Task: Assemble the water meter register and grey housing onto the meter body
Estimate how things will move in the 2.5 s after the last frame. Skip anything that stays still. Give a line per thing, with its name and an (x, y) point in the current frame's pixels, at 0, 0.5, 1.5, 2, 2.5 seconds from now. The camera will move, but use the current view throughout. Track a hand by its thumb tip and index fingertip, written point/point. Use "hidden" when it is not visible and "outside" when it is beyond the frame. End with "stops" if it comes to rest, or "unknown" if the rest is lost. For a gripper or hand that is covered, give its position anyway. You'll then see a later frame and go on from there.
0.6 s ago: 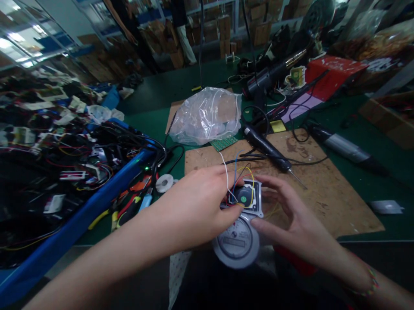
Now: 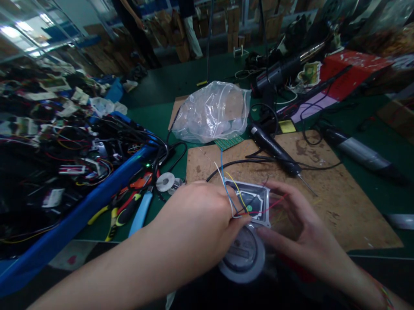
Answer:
water meter with grey housing and round register: (245, 231) (247, 228) (236, 217) (241, 220) (232, 219)
black module with coloured wires: (250, 205) (248, 199) (237, 199) stops
left hand: (245, 212)/(234, 218) (245, 214)/(250, 216) (239, 233)/(245, 224) (243, 241)/(252, 242) (233, 272)/(239, 252)
right hand: (257, 227)/(264, 185) (247, 201)/(244, 186) (228, 201)/(233, 197) (229, 195)/(236, 195) (227, 199)/(237, 196)

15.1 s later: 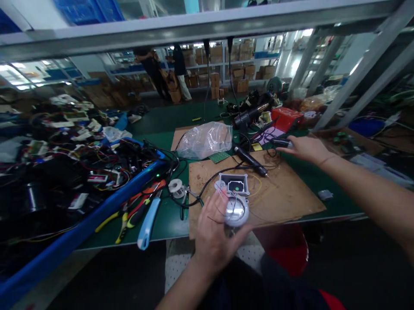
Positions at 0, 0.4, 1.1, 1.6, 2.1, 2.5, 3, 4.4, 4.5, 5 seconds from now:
water meter with grey housing and round register: (234, 200) (232, 198) (232, 200) (232, 199) (222, 193) (219, 193) (209, 195) (213, 196) (211, 193) (225, 204)
black module with coloured wires: (236, 187) (236, 187) (237, 188) (237, 187) (227, 178) hidden hidden hidden hidden (230, 189)
grey and black rotary tool: (292, 145) (299, 159) (306, 162) stops
left hand: (246, 225)/(228, 197) (245, 227)/(217, 198) (238, 226)/(219, 198) (239, 227)/(219, 198) (229, 215)/(209, 188) (222, 216)/(203, 192) (188, 206)/(210, 200) (202, 209)/(208, 200) (213, 215)/(195, 198) (227, 229)/(203, 214)
right hand: (275, 149)/(288, 144) (287, 163)/(298, 159) (251, 220)/(256, 192) (244, 223)/(247, 193) (234, 216)/(237, 185) (240, 218)/(251, 179) (229, 221)/(239, 188) (225, 217)/(231, 187) (229, 215)/(235, 186) (234, 216)/(229, 211)

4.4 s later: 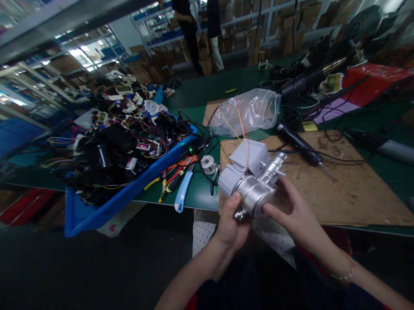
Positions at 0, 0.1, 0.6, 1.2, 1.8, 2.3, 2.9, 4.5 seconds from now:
water meter with grey housing and round register: (250, 179) (248, 175) (262, 190) (265, 189) (260, 183) (260, 181) (268, 181) (259, 183)
left hand: (239, 191)/(243, 182) (251, 201)/(229, 178) (262, 216)/(239, 197) (262, 216)/(242, 196) (261, 209)/(244, 182) (260, 207)/(245, 180) (267, 210)/(259, 177) (257, 206)/(243, 182)
right hand: (263, 204)/(274, 173) (267, 203)/(278, 172) (271, 205)/(265, 198) (272, 206)/(267, 201) (270, 206)/(264, 197) (271, 206)/(265, 197) (274, 207)/(271, 203) (273, 207)/(266, 198)

